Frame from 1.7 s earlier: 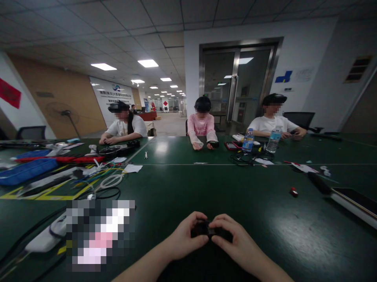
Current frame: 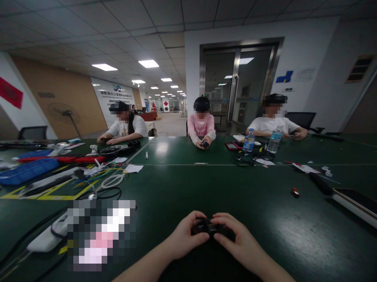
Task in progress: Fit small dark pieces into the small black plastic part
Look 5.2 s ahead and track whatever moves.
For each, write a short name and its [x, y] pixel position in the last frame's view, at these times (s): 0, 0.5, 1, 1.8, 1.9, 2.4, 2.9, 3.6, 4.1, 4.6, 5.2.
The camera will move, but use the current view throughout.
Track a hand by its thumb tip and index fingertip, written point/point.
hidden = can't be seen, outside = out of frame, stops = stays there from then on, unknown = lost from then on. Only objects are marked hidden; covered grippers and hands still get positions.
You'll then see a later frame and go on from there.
small dark piece: [211, 226] [209, 228] [209, 226] [210, 225] [210, 226] [211, 227] [211, 228] [210, 226] [231, 204] [240, 199] [239, 200]
right hand: [217, 234]/[210, 223] [216, 235]/[209, 228] [214, 235]/[208, 227] [215, 234]/[209, 226] [216, 234]/[209, 224] [216, 239]/[209, 229] [216, 238]/[210, 231] [216, 239]/[210, 232] [233, 205]/[229, 201] [243, 200]/[241, 198] [241, 201]/[239, 199]

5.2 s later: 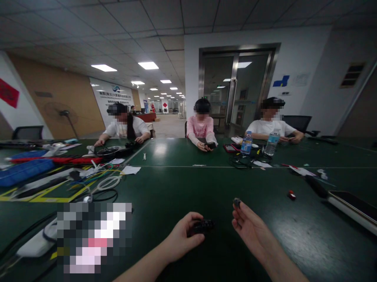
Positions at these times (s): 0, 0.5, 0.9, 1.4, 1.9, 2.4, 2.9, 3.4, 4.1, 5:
small dark piece: [237, 203] [234, 203] [233, 204] [231, 206] [214, 221] [207, 228] stops
right hand: [239, 203]/[237, 201] [237, 204]/[235, 202] [236, 205]/[234, 202] [234, 207]/[231, 203] [216, 225]/[213, 217] [212, 237]/[207, 232] [213, 240]/[207, 229] [214, 242]/[206, 229] [214, 238]/[204, 231] [215, 240]/[207, 223]

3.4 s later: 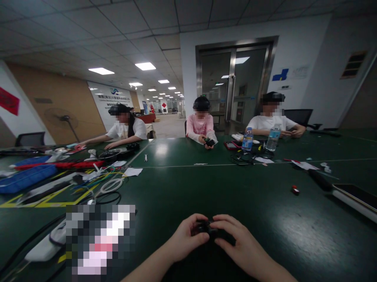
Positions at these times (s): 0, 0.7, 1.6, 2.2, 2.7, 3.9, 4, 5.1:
left hand: [210, 238]/[209, 222] [209, 237]/[209, 219] [210, 237]/[212, 225] [209, 238]/[211, 226] [210, 237]/[215, 231] [208, 239]/[207, 217] [209, 240]/[208, 217] [207, 240]/[208, 223]
right hand: [218, 240]/[210, 227] [218, 237]/[208, 229] [219, 238]/[210, 222] [216, 234]/[210, 227] [217, 234]/[211, 228] [215, 234]/[210, 228] [215, 233]/[210, 227] [218, 226]/[215, 222]

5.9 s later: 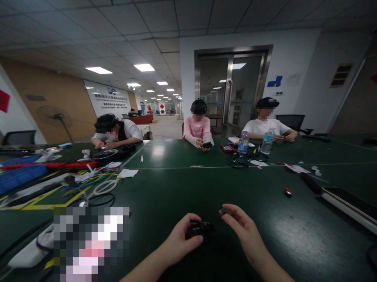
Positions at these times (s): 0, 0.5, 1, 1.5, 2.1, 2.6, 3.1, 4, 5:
small dark piece: [222, 211] [228, 209] [232, 206] [229, 205] [224, 209] [216, 218] [207, 230] stops
right hand: [224, 214]/[222, 207] [232, 207]/[229, 203] [234, 207]/[232, 201] [231, 208]/[229, 203] [226, 213]/[224, 205] [218, 221]/[216, 212] [211, 241]/[203, 231] [210, 238]/[204, 229] [214, 241]/[208, 224]

